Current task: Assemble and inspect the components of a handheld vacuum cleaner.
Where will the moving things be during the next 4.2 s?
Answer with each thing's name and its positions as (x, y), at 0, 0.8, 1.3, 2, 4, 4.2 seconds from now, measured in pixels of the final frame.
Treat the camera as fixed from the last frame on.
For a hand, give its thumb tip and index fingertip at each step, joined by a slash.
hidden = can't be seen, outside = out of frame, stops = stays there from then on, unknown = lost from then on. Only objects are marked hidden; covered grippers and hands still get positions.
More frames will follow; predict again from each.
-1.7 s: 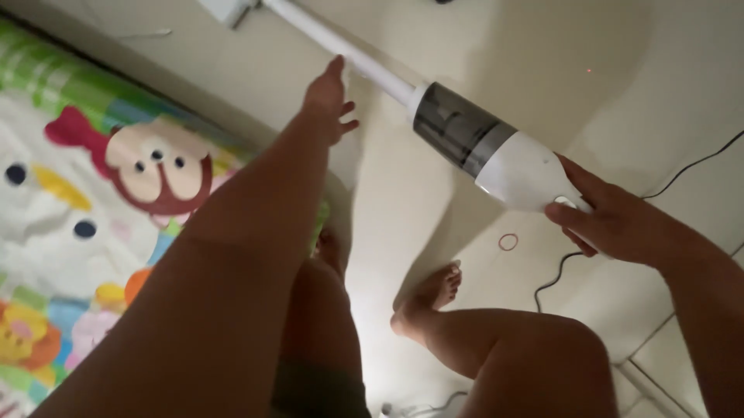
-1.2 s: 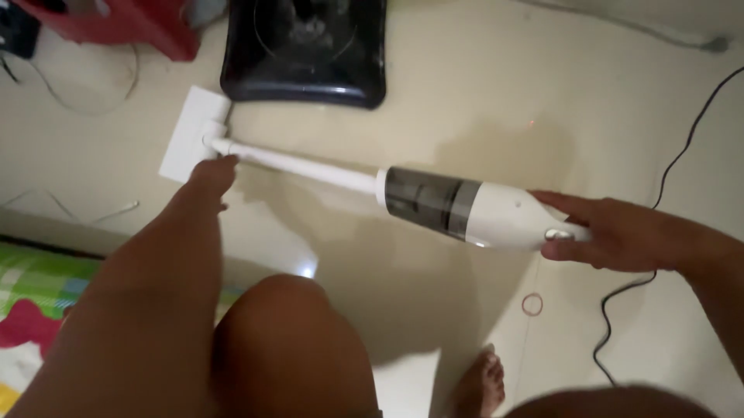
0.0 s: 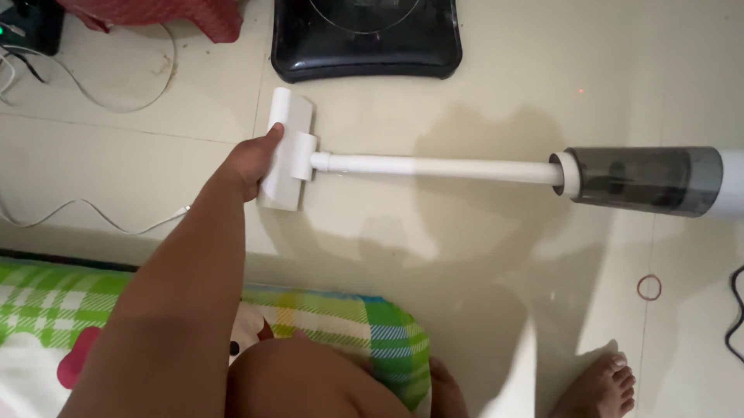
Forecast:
white stick vacuum cleaner: (622, 179) (627, 183) (620, 189) (621, 192) outside outside
left hand: (279, 125)/(285, 144) (268, 131)/(270, 155) (260, 133)/(270, 151) (260, 131)/(264, 155) (599, 232)/(612, 213) (644, 246)/(670, 218)

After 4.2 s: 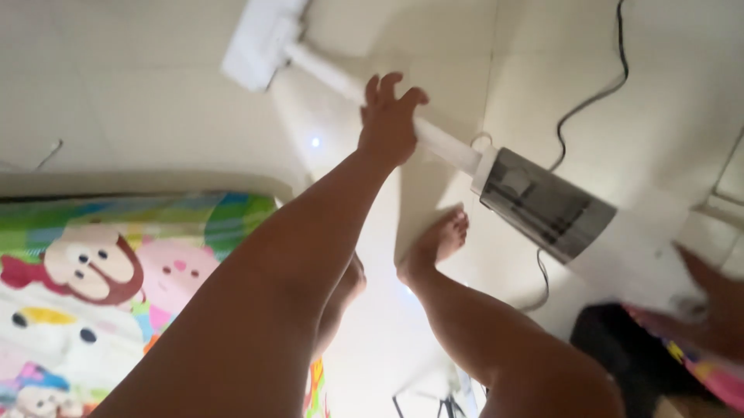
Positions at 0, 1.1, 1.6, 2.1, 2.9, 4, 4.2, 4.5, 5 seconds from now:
white stick vacuum cleaner: (537, 203) (447, 155) (420, 20) (441, 186) (546, 256) outside outside outside outside
left hand: (403, 133)/(423, 104) (453, 117)/(385, 70) outside (459, 179)/(376, 121) (570, 266)/(469, 175) outside/(672, 152) outside/(694, 179) outside outside/(727, 194)

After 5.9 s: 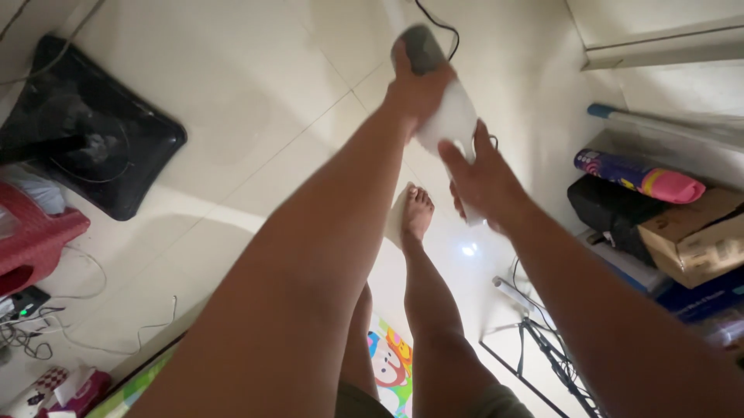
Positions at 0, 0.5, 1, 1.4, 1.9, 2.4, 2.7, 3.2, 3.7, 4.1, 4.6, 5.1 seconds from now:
white stick vacuum cleaner: (423, 52) (444, 188) (395, 19) (446, 3) (429, 21) (451, 111) (468, 181) (331, 138) (343, 216) (248, 185) (330, 239) (357, 242)
left hand: (452, 73)/(397, 46) (476, 208)/(417, 178) (436, 32)/(376, 20) outside (466, 44)/(404, 34) (491, 137)/(424, 109) (513, 205)/(442, 174) (368, 140)/(316, 136) (383, 219)/(332, 208) (290, 179)/(251, 173) (367, 249)/(321, 232) (392, 246)/(356, 251)
right hand: (442, 147)/(465, 124) (471, 280)/(504, 242) (432, 97)/(458, 67) (449, 43)/(479, 4) (465, 109)/(497, 68) (486, 196)/(509, 157) (512, 259)/(526, 219) (388, 200)/(398, 158) (393, 278)/(403, 231) (302, 243)/(315, 209) (381, 305)/(397, 254) (433, 281)/(430, 218)

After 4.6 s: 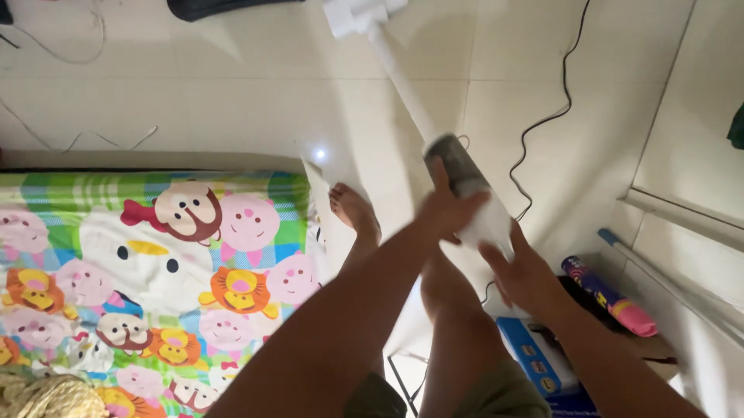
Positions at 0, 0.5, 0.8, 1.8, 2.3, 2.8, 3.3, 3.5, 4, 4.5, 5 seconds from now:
white stick vacuum cleaner: (455, 166) (464, 187) (351, 139) (328, 118) (204, 133) (133, 148) (240, 152) (278, 148) (265, 139) (243, 125) (359, 152)
left hand: (488, 194)/(431, 158) (504, 208)/(438, 197) (389, 133)/(343, 144) (349, 112)/(318, 142) (228, 109)/(217, 149) (121, 137)/(129, 159) (259, 141)/(246, 167) (297, 141)/(280, 166) (294, 125)/(273, 153) (272, 107)/(247, 136) (383, 144)/(345, 165)
right hand: (478, 246)/(503, 216) (527, 255)/(547, 207) (409, 187)/(421, 137) (411, 135)/(414, 74) (256, 155)/(260, 105) (136, 179)/(135, 127) (297, 176)/(293, 122) (341, 174)/(344, 113) (326, 169)/(325, 109) (306, 154)/(304, 102) (433, 195)/(442, 137)

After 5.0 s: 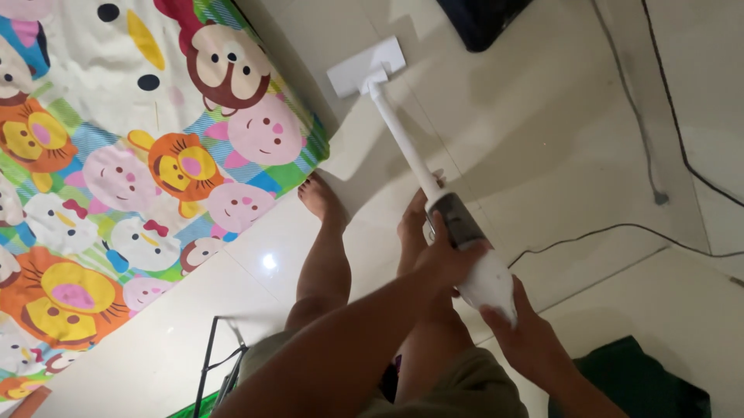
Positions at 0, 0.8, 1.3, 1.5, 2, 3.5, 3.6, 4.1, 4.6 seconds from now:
white stick vacuum cleaner: (457, 222) (450, 138) (519, 254) (502, 236) (566, 214) (421, 259) (435, 252) (476, 234) (451, 236)
left hand: (486, 243)/(428, 210) (487, 153)/(427, 132) (562, 270)/(492, 243) (546, 248)/(476, 235) (608, 217)/(576, 205) (436, 245)/(404, 255) (452, 240)/(417, 249) (498, 219)/(451, 232) (467, 219)/(427, 235)
right hand: (487, 306)/(513, 274) (489, 220)/(505, 189) (581, 334)/(594, 293) (573, 314)/(584, 268) (664, 277)/(663, 222) (496, 282)/(477, 241) (513, 276)/(496, 232) (564, 255)/(541, 212) (530, 251)/(512, 212)

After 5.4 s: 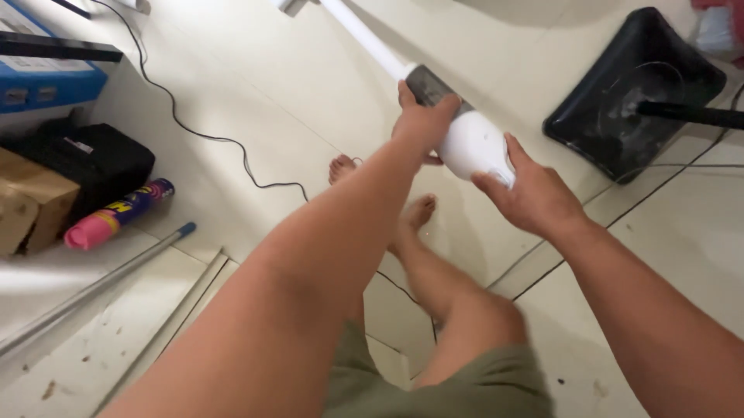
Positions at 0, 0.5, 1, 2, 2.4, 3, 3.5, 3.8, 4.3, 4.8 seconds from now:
white stick vacuum cleaner: (431, 89) (450, 80) (509, 102) (415, 36) (426, 25) (411, 77) (434, 133) (429, 118) (424, 98) (428, 109)
left hand: (456, 99)/(394, 80) (476, 85)/(411, 70) (539, 112)/(466, 94) (442, 46)/(380, 34) (417, 7)/(397, 12) (435, 83)/(376, 64) (457, 149)/(399, 121) (452, 134)/(394, 106) (450, 113)/(391, 84) (453, 122)/(395, 94)
right hand: (476, 179)/(514, 132) (497, 165)/(531, 119) (562, 187)/(589, 137) (465, 133)/(504, 76) (446, 93)/(488, 26) (448, 170)/(485, 126) (470, 224)/(507, 183) (463, 213)/(502, 171) (458, 190)/(498, 151) (461, 196)/(490, 161)

